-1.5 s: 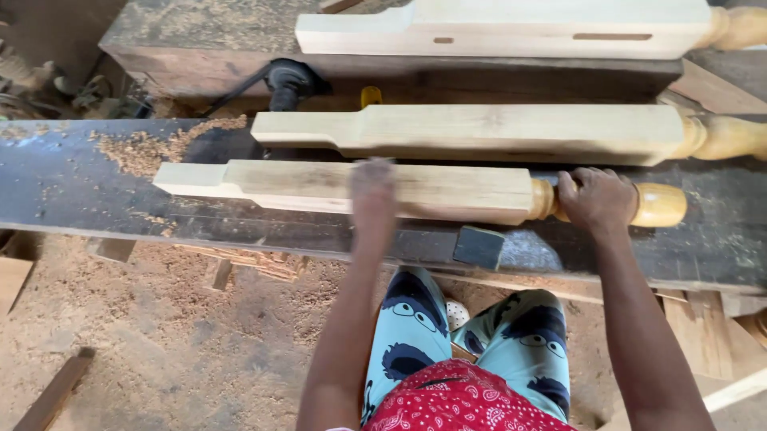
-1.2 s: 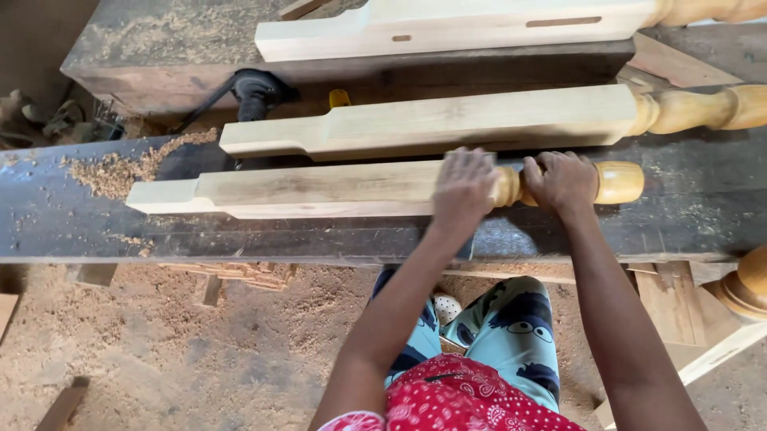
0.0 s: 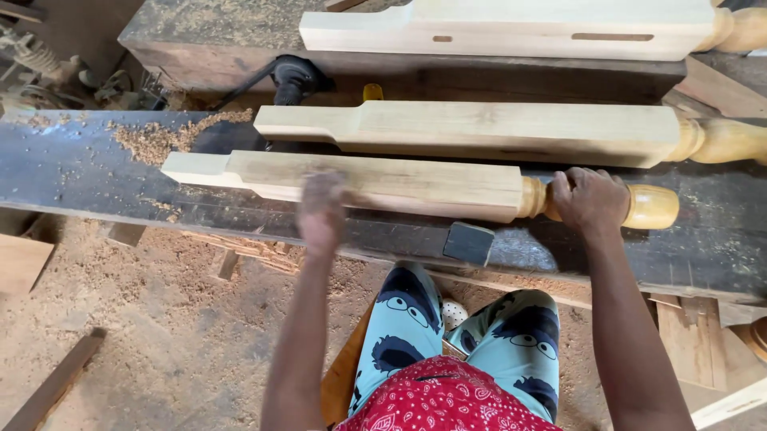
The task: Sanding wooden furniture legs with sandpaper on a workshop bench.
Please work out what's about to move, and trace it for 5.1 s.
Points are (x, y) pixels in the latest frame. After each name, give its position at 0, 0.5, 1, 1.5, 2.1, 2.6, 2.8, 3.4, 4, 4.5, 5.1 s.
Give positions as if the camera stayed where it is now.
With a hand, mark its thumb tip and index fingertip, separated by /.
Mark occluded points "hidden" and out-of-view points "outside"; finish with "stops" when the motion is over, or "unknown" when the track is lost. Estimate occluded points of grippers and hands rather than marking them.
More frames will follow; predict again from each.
dark blue-grey square sanding pad: (469, 243) (469, 243) (474, 238) (747, 250) (715, 238) stops
small worn piece of sandpaper: (325, 182) (439, 182) (389, 166) (394, 168) (488, 189) (289, 179) (244, 180) (414, 187) (334, 160) stops
left hand: (336, 190)/(343, 184) (455, 195)/(455, 179) (405, 175)/(399, 162) (407, 178)/(401, 163) (503, 204)/(499, 180) (302, 178)/(305, 174) (255, 166)/(243, 167) (426, 205)/(432, 193) (348, 162)/(343, 150) stops
right hand: (558, 174)/(570, 180) (554, 173)/(560, 167) (482, 265)/(477, 234) (741, 266)/(756, 244) (638, 169)/(663, 160) (634, 182)/(649, 187) (599, 157)/(631, 128) (575, 112)/(601, 89) (502, 70)/(534, 36) (547, 31)/outside (462, 40)/(492, 0)

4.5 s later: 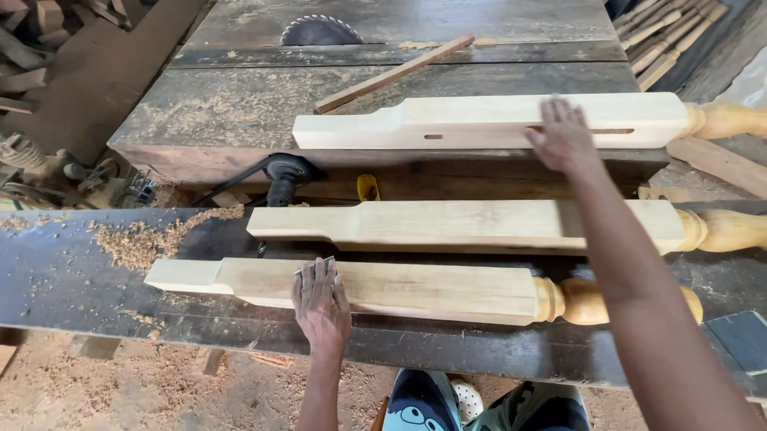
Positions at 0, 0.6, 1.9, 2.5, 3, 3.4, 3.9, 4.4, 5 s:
small worn piece of sandpaper: (319, 271) (320, 267) (320, 266) (314, 266) (448, 283) (385, 303) (302, 298) (271, 292) (374, 297)
left hand: (338, 275)/(331, 262) (339, 273)/(330, 259) (338, 270)/(330, 256) (333, 268)/(325, 253) (471, 296)/(461, 273) (403, 319)/(405, 298) (317, 299)/(314, 291) (284, 296)/(286, 292) (384, 306)/(386, 293)
right hand: (524, 128)/(544, 97) (442, 139)/(468, 102) (478, 140)/(487, 107) (594, 178)/(604, 181) (547, 215)/(568, 184) (552, 230)/(570, 197) (546, 232)/(564, 200) (552, 230)/(564, 204) (552, 229)/(564, 203)

